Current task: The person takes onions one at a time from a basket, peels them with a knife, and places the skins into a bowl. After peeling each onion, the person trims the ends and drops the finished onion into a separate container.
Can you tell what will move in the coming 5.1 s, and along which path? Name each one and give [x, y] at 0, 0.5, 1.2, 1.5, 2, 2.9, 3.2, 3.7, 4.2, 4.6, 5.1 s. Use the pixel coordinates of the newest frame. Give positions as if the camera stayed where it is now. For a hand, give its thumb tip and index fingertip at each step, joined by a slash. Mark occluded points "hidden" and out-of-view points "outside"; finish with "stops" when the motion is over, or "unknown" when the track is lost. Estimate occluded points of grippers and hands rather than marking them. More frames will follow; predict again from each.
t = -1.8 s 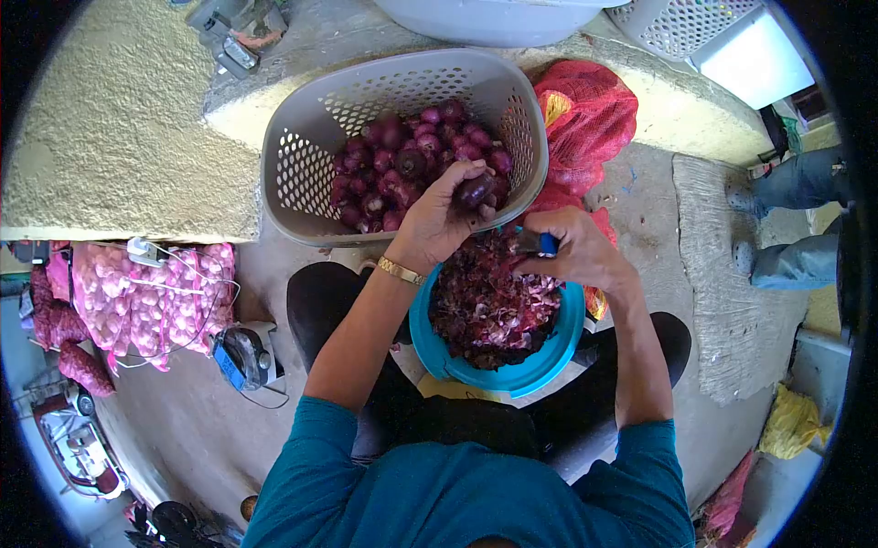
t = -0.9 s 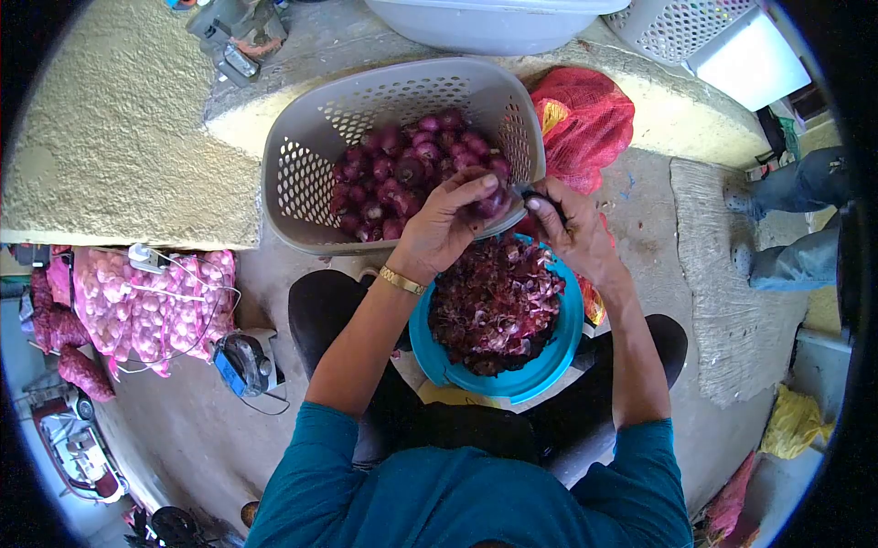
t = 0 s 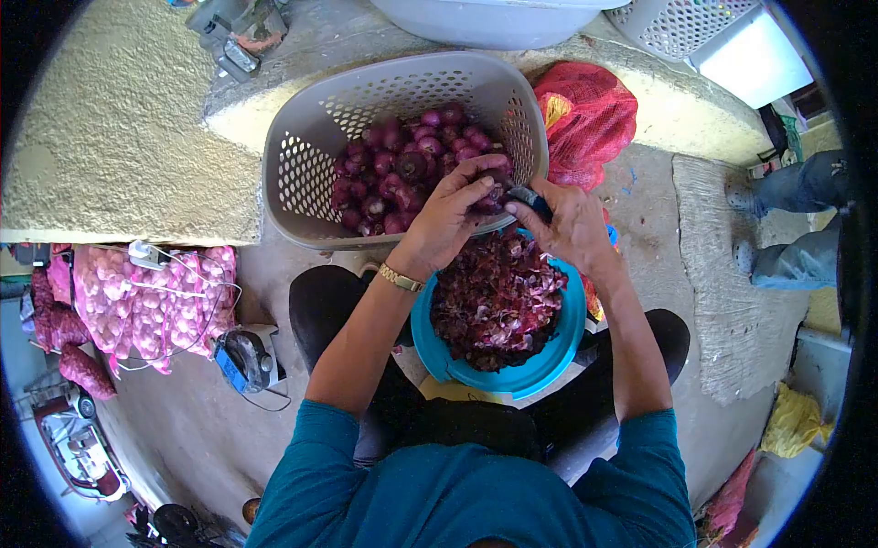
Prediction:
blue utility knife: [532, 201] [533, 203] [540, 196] [539, 199] [533, 223] [539, 206] [538, 210] [533, 258] [539, 237] [542, 208] [535, 209]
left hand: [490, 180]/[503, 161] [488, 179]/[501, 164] [483, 169]/[503, 163] [488, 171]/[506, 167] [482, 165]/[498, 160] [485, 164]/[515, 184] [485, 165]/[513, 184] [468, 161]/[492, 164] [478, 169]/[494, 166] [490, 179]/[501, 172] [485, 180]/[494, 172]
right hand: [513, 208]/[534, 203] [514, 207]/[530, 210] [515, 209]/[535, 192] [516, 207]/[534, 198] [514, 231]/[535, 226] [519, 222]/[543, 204] [518, 218]/[540, 211] [524, 271]/[539, 257] [522, 245]/[535, 228] [523, 214]/[541, 202] [514, 211]/[532, 213]

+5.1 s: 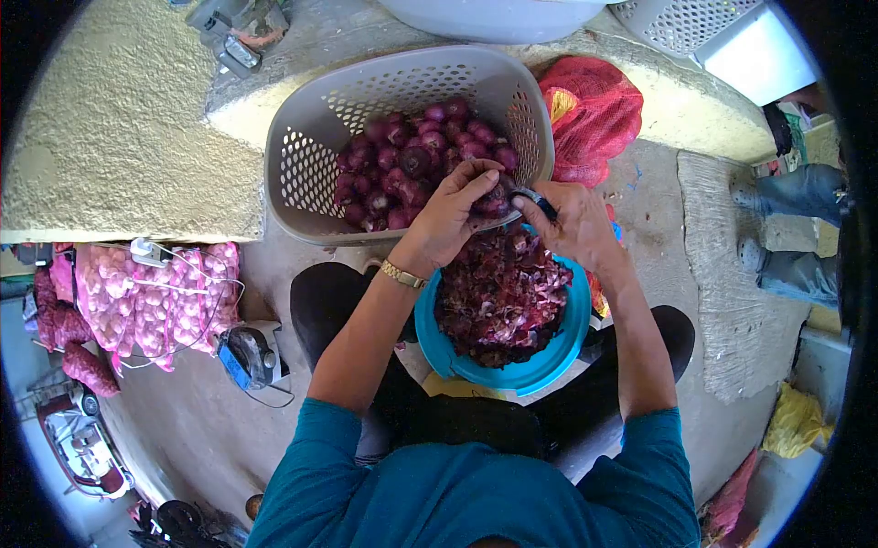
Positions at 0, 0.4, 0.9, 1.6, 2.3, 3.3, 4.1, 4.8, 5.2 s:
dark purple onion: [492, 196] [493, 189] [491, 192] [483, 182] [482, 183] [499, 196] [495, 190] [487, 176] [504, 189]
blue utility knife: [540, 204] [537, 227] [540, 200] [535, 256] [535, 249] [544, 203] [538, 234] [540, 253] [552, 203]
left hand: [490, 174]/[499, 167] [485, 166]/[494, 160] [489, 169]/[499, 164] [471, 157]/[486, 153] [471, 162]/[487, 153] [495, 174]/[509, 167] [486, 165]/[499, 162] [498, 173]/[498, 152] [524, 227]/[517, 156]
right hand: [519, 206]/[538, 208] [518, 233]/[538, 227] [517, 211]/[543, 199] [525, 267]/[545, 256] [519, 264]/[541, 247] [524, 211]/[543, 205] [516, 240]/[540, 234] [534, 265]/[540, 249] [519, 203]/[527, 177]

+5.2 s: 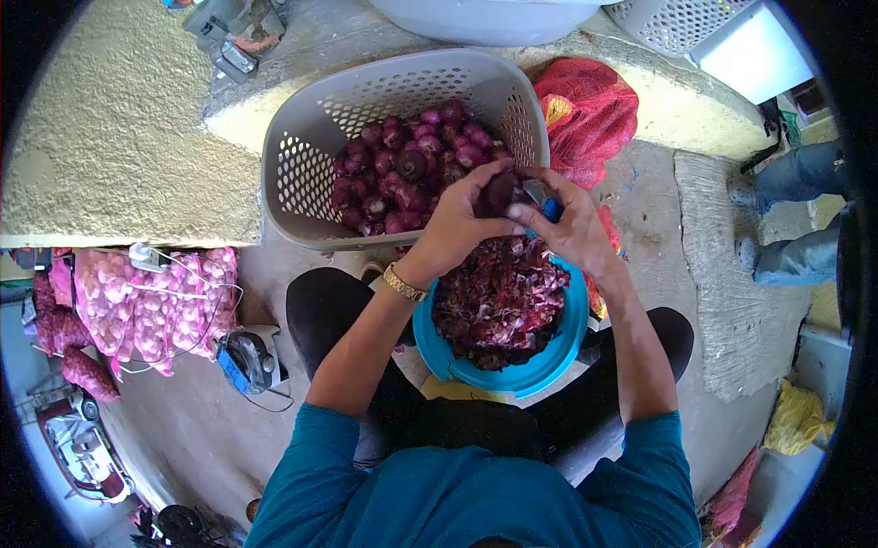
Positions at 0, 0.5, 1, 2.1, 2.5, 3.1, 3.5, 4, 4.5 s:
blue utility knife: [547, 205] [544, 257] [542, 260] [554, 211] [551, 207] [556, 192] [608, 132] [602, 117] [622, 122]
left hand: [520, 230]/[512, 159] [479, 175]/[475, 143] [505, 209]/[489, 150] [480, 178]/[487, 166] [484, 185]/[491, 169] [485, 166]/[486, 155] [560, 96]/[551, 77] [599, 73]/[584, 78] [570, 96]/[569, 73]
right hand: [514, 206]/[522, 179] [507, 175]/[507, 197] [524, 161]/[510, 193] [510, 183]/[505, 176] [509, 182]/[506, 176] [550, 179]/[537, 169] [573, 135]/[591, 126] [572, 110]/[583, 107] [600, 115]/[600, 123]

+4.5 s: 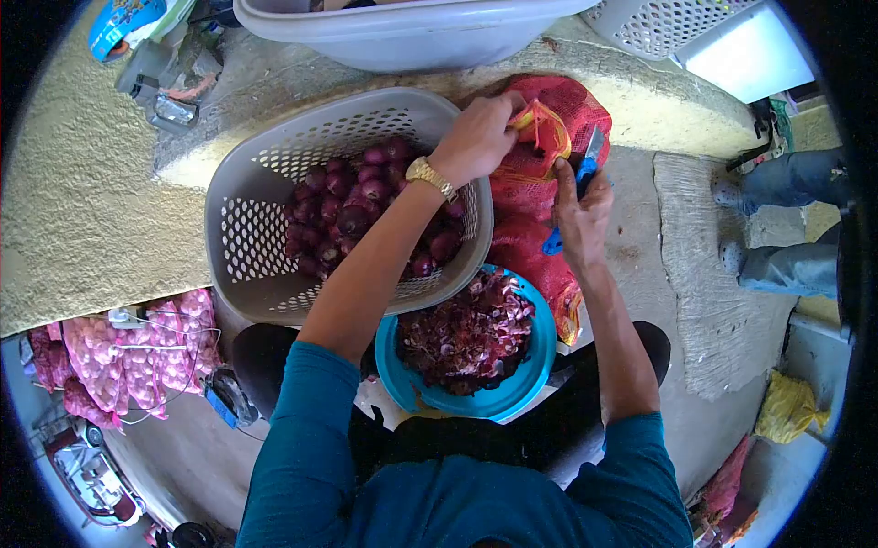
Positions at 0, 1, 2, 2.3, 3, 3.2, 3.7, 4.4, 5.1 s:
blue utility knife: [584, 171] [632, 175] [581, 180] [583, 188] [474, 299] [474, 295] [468, 302] [470, 300] [462, 303]
pale pink unpeeled onion: hidden hidden [431, 219] [410, 227] [434, 290] [438, 281] [441, 295] [436, 290] [428, 286]
red mesh sack: [549, 137] [545, 141] [543, 139] [541, 149] [547, 159] stops
left hand: [521, 139]/[520, 110] [562, 145]/[556, 133] [411, 211]/[436, 186] [373, 202]/[430, 206] [396, 249]/[448, 255] [403, 240]/[454, 241] [420, 249]/[455, 275] [400, 241]/[444, 263] [380, 248]/[442, 267]
right hand: [557, 164]/[557, 172] [610, 158]/[612, 160] [550, 177]/[564, 173] [568, 198]/[583, 195] [431, 330]/[470, 284] [429, 328]/[470, 279] [428, 328]/[471, 287] [430, 320]/[466, 293] [425, 310]/[457, 305]

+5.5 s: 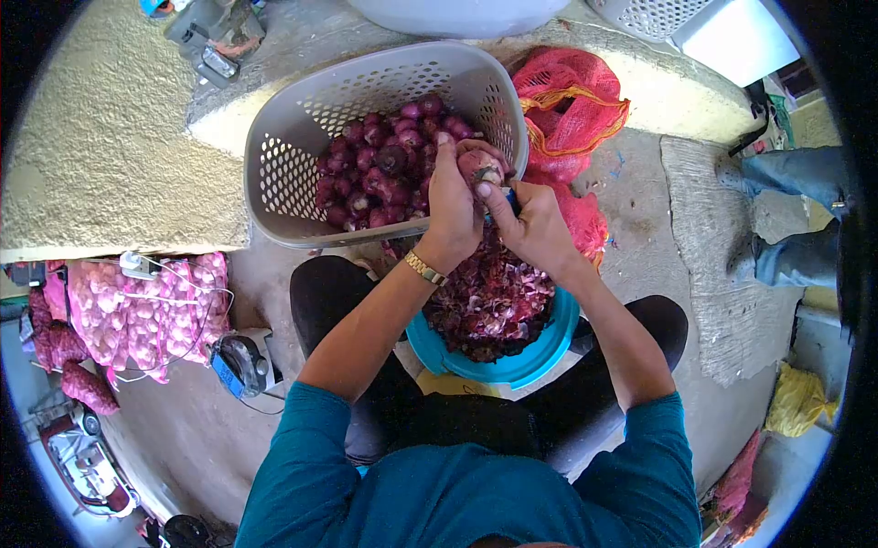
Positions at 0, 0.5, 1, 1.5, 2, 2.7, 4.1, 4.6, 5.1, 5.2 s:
blue utility knife: [509, 196] [512, 203] [523, 190] [534, 176] [527, 175] [509, 314] [518, 247] [526, 233] [513, 247] [512, 249]
pale pink unpeeled onion: [480, 170] [482, 175] [489, 168] [479, 144] [497, 168] [460, 303] [487, 254] stops
left hand: [440, 132]/[489, 150] [448, 136]/[490, 159] [466, 136]/[500, 156] [439, 128]/[483, 129] [481, 155]/[502, 152] [464, 308]/[456, 286] [464, 222]/[496, 227] [462, 216]/[497, 219] [467, 219]/[498, 221] [469, 222]/[499, 226]
right hand: [478, 192]/[504, 209] [480, 200]/[498, 218] [506, 173]/[507, 190] [519, 172]/[515, 158] [528, 188]/[537, 175] [508, 312]/[513, 303] [479, 283]/[519, 250] [481, 276]/[527, 242] [481, 275]/[509, 240] [481, 275]/[505, 239]

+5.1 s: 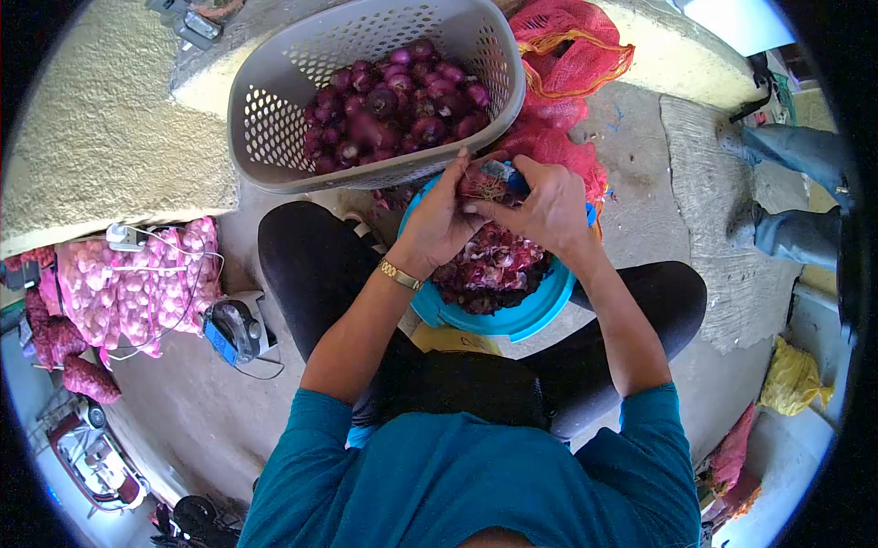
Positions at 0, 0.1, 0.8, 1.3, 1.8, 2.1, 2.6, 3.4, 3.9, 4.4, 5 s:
blue utility knife: [512, 178] [511, 182] [503, 202] [497, 199] [501, 195] [498, 200] [498, 198] [506, 188] [496, 200] stops
pale pink unpeeled onion: [483, 184] [483, 184] [480, 191] [474, 197] [471, 184] [470, 186] [470, 192] [476, 195] [468, 193] stops
left hand: [462, 149]/[495, 152] [464, 152]/[497, 157] [452, 170]/[482, 167] [454, 165]/[492, 169] [450, 157]/[490, 147] [442, 160]/[476, 145] [447, 163]/[484, 152] [458, 159]/[492, 164] [440, 166]/[473, 153] [456, 159]/[488, 153] [448, 167]/[478, 155]
right hand: [478, 208]/[508, 172] [479, 209]/[503, 172] [467, 214]/[496, 193] [468, 221]/[500, 200] [469, 202]/[497, 191] [462, 202]/[496, 196] [462, 211]/[500, 191] [473, 214]/[500, 179] [464, 204]/[495, 195] stops

